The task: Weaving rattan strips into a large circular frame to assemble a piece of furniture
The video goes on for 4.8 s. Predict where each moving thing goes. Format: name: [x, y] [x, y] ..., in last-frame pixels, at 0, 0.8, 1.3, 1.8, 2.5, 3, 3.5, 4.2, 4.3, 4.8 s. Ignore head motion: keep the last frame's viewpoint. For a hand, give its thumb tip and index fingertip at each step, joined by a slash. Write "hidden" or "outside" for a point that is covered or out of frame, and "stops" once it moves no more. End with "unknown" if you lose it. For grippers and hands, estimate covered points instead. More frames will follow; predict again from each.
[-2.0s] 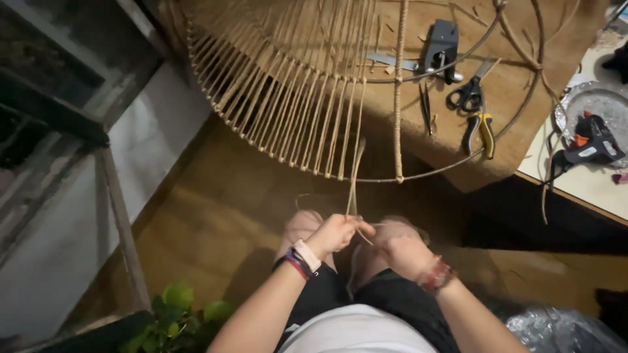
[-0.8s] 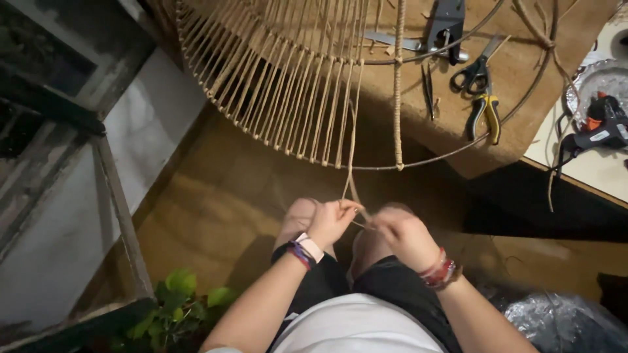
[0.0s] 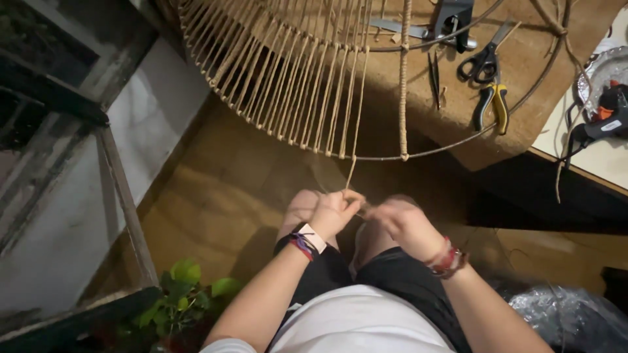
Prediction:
long tan rattan strand: [351, 186] [359, 147] [368, 62] [389, 40] [361, 113] [366, 137] [393, 182] [371, 111] [377, 134] [385, 120]
left hand: [359, 205]/[357, 208] [358, 131]/[352, 141] [357, 149]/[350, 161] [393, 20]/[386, 30] [358, 144]/[362, 140] [367, 153]/[375, 148] [372, 143]/[389, 147] [378, 160]/[374, 155] [374, 149]/[389, 149] [371, 140]/[380, 144]
right hand: [384, 218]/[374, 214] [390, 149]/[375, 140] [370, 73]/[361, 76] [373, 86]/[369, 89] [406, 114]/[401, 138] [411, 164]/[407, 173] [417, 192]/[420, 194] [428, 109]/[426, 144] [415, 187]/[419, 192] [425, 170]/[420, 173]

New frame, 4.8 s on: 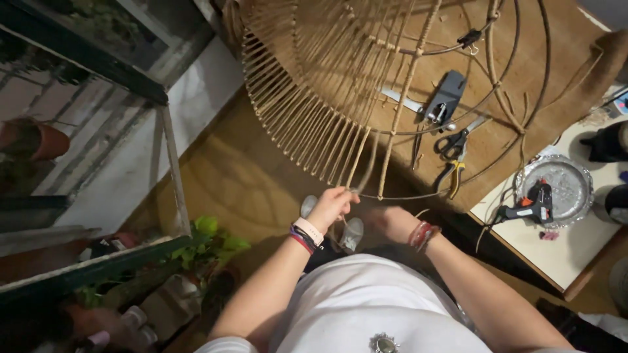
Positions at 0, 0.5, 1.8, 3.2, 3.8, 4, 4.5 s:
long tan rattan strand: [363, 181] [355, 194] [374, 145] [410, 41] [374, 147] [374, 188] [374, 186]
left hand: [351, 193]/[356, 196] [353, 199]/[348, 194] [354, 190]/[358, 159] [406, 30]/[405, 31] [365, 155]/[369, 151] [373, 156]/[379, 161] [370, 168]/[369, 168]
right hand: [378, 219]/[376, 218] [376, 190]/[364, 181] [423, 131]/[413, 129] [412, 40]/[407, 40] [391, 162]/[394, 173] [392, 208]/[392, 207] [392, 207]/[392, 204]

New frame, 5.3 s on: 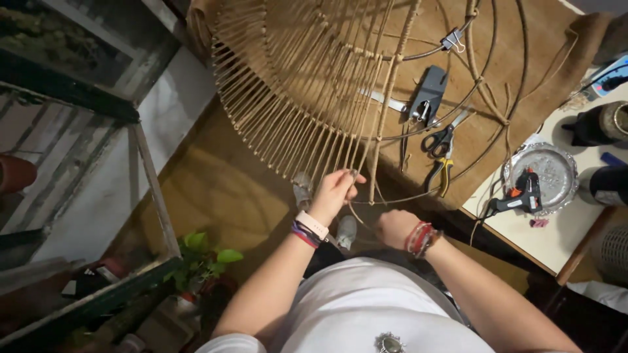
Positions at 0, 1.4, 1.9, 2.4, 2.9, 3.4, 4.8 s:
long tan rattan strand: [357, 216] [366, 205] [360, 203] [355, 153] [353, 146] [359, 143] [367, 207]
left hand: [354, 175]/[362, 177] [354, 158]/[363, 165] [356, 148]/[366, 158] [347, 172]/[352, 158] [343, 171]/[354, 152] [355, 168]/[357, 170] [354, 189]/[359, 212]
right hand: [380, 226]/[382, 224] [391, 224]/[393, 224] [373, 209]/[377, 209] [367, 140]/[370, 138] [365, 144]/[362, 132] [363, 155]/[360, 143] [381, 233]/[380, 235]

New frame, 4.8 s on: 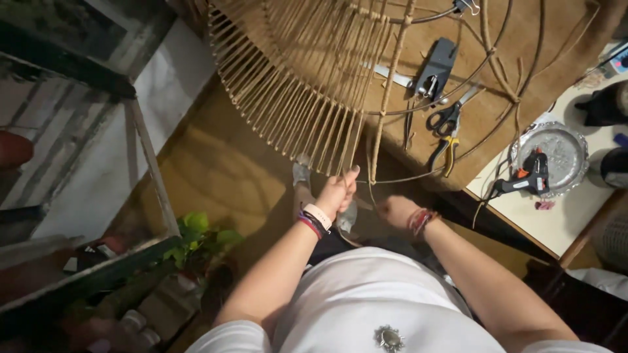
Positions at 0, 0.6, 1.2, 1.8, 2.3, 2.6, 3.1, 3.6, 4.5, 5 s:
long tan rattan strand: [369, 186] [367, 171] [366, 161] [384, 161] [367, 197] [406, 114] [356, 174] [346, 182] [358, 159] [362, 216]
left hand: [357, 167]/[361, 190] [363, 185]/[345, 197] [361, 188]/[347, 191] [360, 189]/[353, 193] [360, 184]/[361, 192] [356, 192]/[342, 194] [360, 187]/[356, 187] [344, 186]/[345, 183] [361, 143]/[361, 137] [335, 199]/[341, 205]
right hand: [382, 213]/[381, 215] [380, 180]/[368, 172] [400, 154]/[383, 155] [410, 168]/[400, 182] [386, 204]/[383, 212] [415, 142]/[404, 147] [398, 143]/[382, 133] [377, 213]/[375, 201] [351, 171]/[350, 168] [359, 252]/[351, 254]

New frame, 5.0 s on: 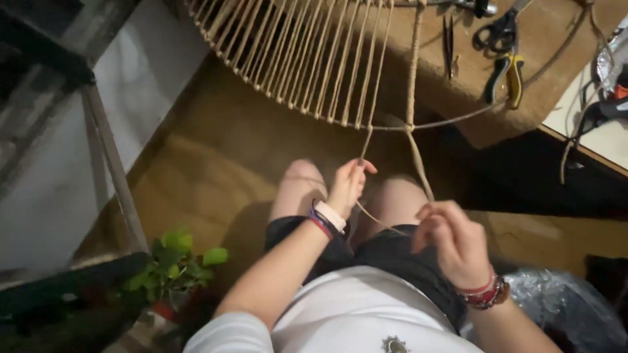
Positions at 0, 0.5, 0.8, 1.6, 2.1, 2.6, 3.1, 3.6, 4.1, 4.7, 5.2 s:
long tan rattan strand: [417, 172] [394, 160] [403, 156] [402, 150] [382, 166] [379, 197] [372, 145] [380, 57] [401, 4] [416, 96] [407, 151]
left hand: [365, 163]/[375, 172] [380, 177]/[370, 178] [377, 181]/[361, 186] [378, 181]/[363, 185] [377, 181]/[369, 190] [371, 181]/[381, 192] [371, 145]/[381, 156] [361, 41]/[370, 44] [384, 57]/[382, 42] [384, 146]/[400, 156] [384, 153]/[402, 159]
right hand: [431, 220]/[415, 227] [421, 187]/[403, 183] [416, 187]/[399, 166] [416, 186]/[398, 164] [408, 195]/[395, 198] [401, 206]/[402, 200] [434, 156]/[420, 148] [459, 42]/[447, 45] outside [418, 103]/[400, 119] [435, 213]/[435, 221]

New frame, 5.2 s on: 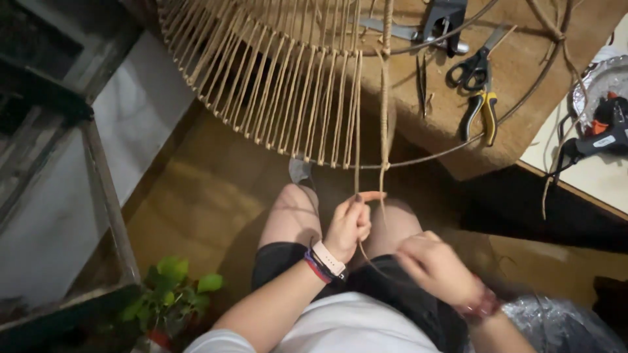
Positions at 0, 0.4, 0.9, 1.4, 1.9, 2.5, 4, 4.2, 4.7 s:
long tan rattan strand: [381, 191] [369, 212] [375, 203] [380, 199] [374, 198] [410, 165] [367, 209] [441, 182] [382, 191]
left hand: [358, 193]/[377, 198] [365, 198]/[358, 206] [365, 201]/[373, 210] [367, 213]/[363, 228] [366, 204]/[356, 216] [355, 187]/[364, 202] [354, 180]/[369, 180] [356, 178]/[364, 186] [371, 209]/[357, 209]
right hand: [407, 256]/[409, 263] [393, 220]/[376, 209] [389, 232]/[391, 227] [395, 237]/[387, 232] [403, 195]/[382, 176] [383, 214]/[371, 187] [376, 247]/[370, 252] [447, 233]/[432, 235] [396, 220]/[382, 206]

